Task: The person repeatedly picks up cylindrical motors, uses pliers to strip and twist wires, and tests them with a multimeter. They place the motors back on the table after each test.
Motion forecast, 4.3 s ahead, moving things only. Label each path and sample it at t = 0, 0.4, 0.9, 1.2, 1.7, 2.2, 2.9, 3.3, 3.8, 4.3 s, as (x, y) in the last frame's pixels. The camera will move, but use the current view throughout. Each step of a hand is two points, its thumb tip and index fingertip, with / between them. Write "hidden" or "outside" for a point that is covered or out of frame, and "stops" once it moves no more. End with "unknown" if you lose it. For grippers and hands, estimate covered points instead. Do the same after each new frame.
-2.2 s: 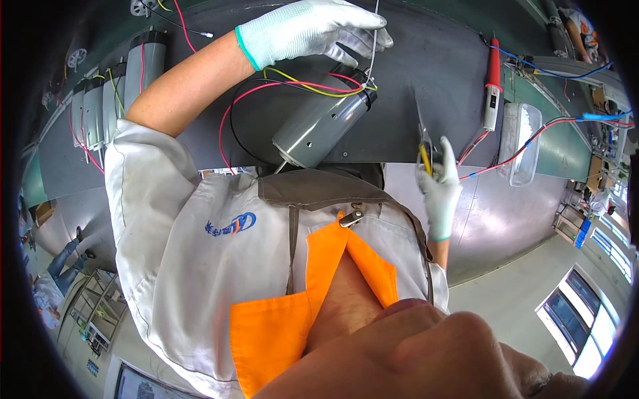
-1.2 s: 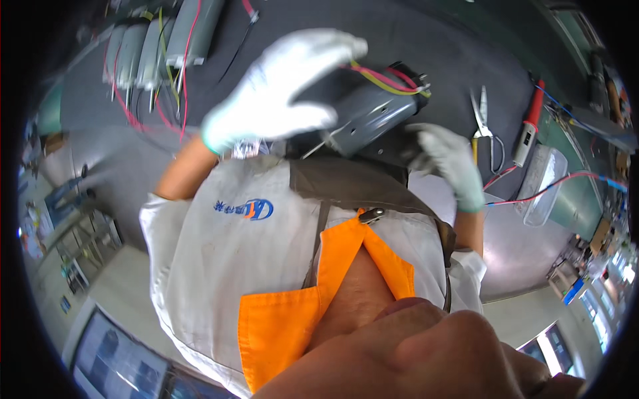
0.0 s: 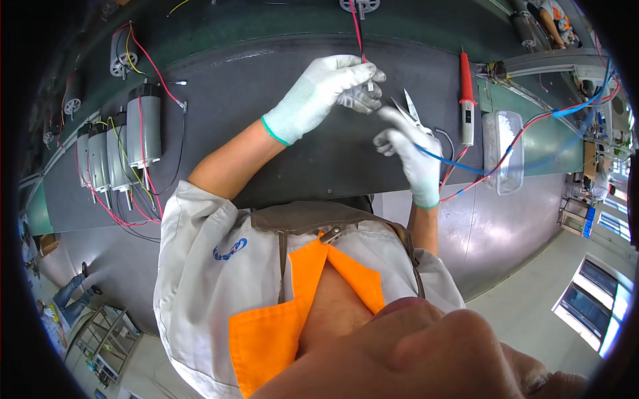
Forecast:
grey cylindrical motor with wires: outside outside outside outside outside outside outside outside (236, 109) (277, 114)
red test probe: (466, 99) (466, 99) (466, 99) (466, 99) (394, 57) (443, 72) (474, 109) stops
blue test lead with black clip: (479, 171) (494, 158) (494, 153) (460, 125) (454, 125) (474, 126) (502, 80) stops
left hand: (371, 67)/(379, 77) (380, 68)/(391, 74) (380, 71)/(392, 79) (346, 65)/(363, 70) (335, 61)/(353, 63) (353, 63)/(370, 71) outside outside (214, 106)/(234, 99) (269, 119)/(245, 95)
right hand: (388, 133)/(381, 112) (403, 118)/(404, 76) (399, 110)/(399, 72) (398, 112)/(414, 73) (419, 82)/(419, 61) (453, 104)/(459, 89) (431, 120)/(426, 109) (377, 82)/(368, 67) (255, 47)/(242, 74) (290, 118)/(300, 93)

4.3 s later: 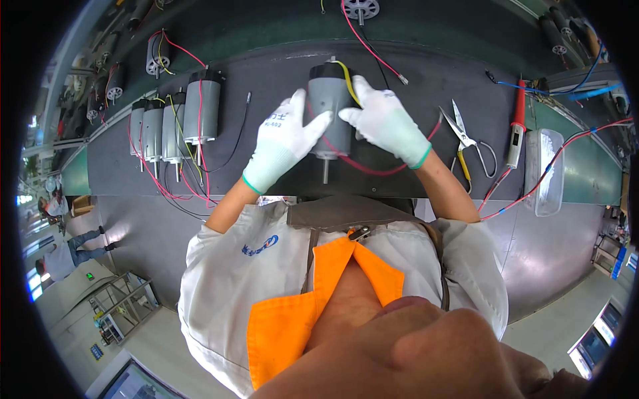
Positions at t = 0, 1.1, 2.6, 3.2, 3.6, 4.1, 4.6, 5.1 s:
grey cylindrical motor with wires: (330, 110) (324, 110) (332, 137) (331, 137) (330, 140) (332, 144) (336, 146) (348, 141)
white zip tie: hidden hidden hidden (336, 136) (325, 94) (356, 91) (360, 92) (374, 94)
left hand: (322, 113)/(301, 89) (335, 65)/(320, 96) (333, 98)/(311, 108) (328, 96)/(306, 120) (327, 92)/(324, 104) (339, 100)/(342, 99) (354, 97)/(358, 92) (350, 103)/(351, 89)
right hand: (342, 114)/(353, 92) (240, 173)/(233, 153) (556, 152)/(559, 147) (392, 133)/(385, 112) (350, 136)/(334, 129) (371, 90)/(368, 66) (365, 93)/(354, 83) (393, 86)/(390, 83)

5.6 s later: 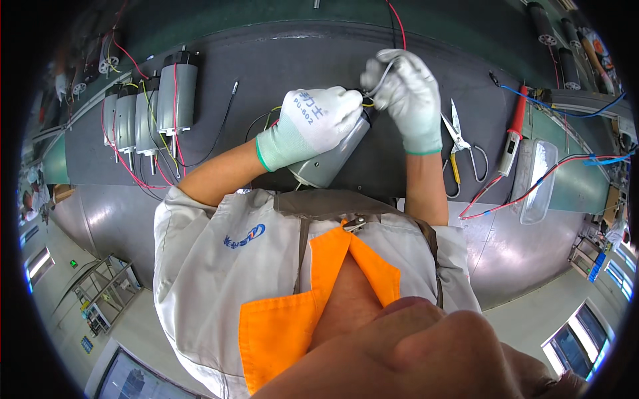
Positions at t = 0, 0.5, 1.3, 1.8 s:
yellow-handled scissors: (460, 146) (460, 146) (436, 158) (418, 141)
white zip tie: (382, 78) (361, 89) (401, 80) (378, 71)
left hand: (349, 117)/(349, 109) (333, 120)/(341, 102) (413, 73)/(406, 72) (385, 69)/(383, 66)
right hand: (397, 62)/(378, 59) (371, 47)/(359, 49) (423, 180)/(432, 148) (400, 160)/(421, 134)

